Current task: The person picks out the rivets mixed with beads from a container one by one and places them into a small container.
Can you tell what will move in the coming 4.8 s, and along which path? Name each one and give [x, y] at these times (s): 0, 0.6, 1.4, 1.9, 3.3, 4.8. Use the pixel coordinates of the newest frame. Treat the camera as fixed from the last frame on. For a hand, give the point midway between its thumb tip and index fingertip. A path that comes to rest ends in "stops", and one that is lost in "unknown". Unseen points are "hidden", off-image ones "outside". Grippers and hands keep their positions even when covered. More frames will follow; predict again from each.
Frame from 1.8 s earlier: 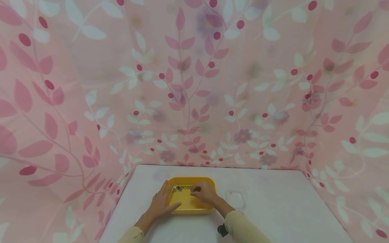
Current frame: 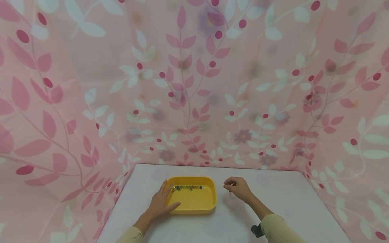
small metal rivet: [224, 186] [234, 186] [239, 189] [238, 190] [240, 189] hidden
right hand: [223, 186] [233, 186] [239, 189] [239, 190] [239, 190] [230, 180]

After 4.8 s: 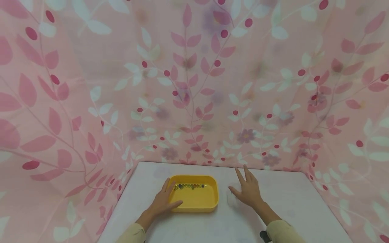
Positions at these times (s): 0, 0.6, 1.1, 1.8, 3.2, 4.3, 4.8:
right hand: [232, 179] [221, 179] [215, 180] [211, 181] [200, 185] [189, 188] [185, 187]

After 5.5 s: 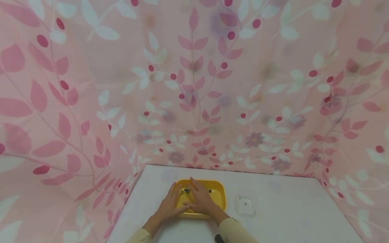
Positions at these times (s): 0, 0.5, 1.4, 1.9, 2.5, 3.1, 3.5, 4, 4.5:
right hand: [184, 195] [182, 192] [179, 195] [180, 198] [179, 199] [178, 199] [178, 199] [179, 201] [180, 202]

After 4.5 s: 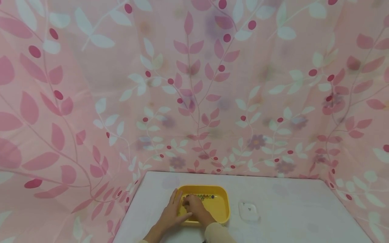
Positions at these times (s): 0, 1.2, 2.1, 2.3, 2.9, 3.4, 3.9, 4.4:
small metal rivet: hidden hidden [186, 203] [185, 202] [190, 200] [202, 199] [215, 194] [234, 192]
right hand: [182, 208] [182, 211] [184, 206] [184, 204] [189, 203] [200, 201] [213, 197] [232, 193]

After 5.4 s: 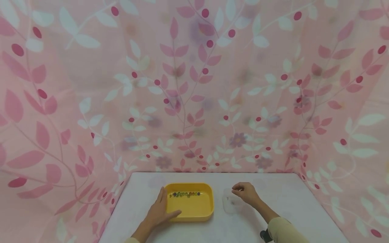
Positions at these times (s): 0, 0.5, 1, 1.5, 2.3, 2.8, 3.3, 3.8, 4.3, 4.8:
right hand: [231, 191] [234, 193] [233, 193] [233, 193] [230, 184] [216, 183] [212, 183] [205, 185] [201, 187] [198, 188]

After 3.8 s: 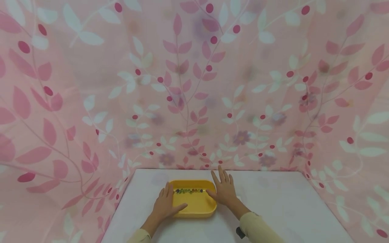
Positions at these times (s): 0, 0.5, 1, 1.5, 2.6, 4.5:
right hand: [208, 182] [204, 185] [201, 186] [196, 187] [174, 194] unknown

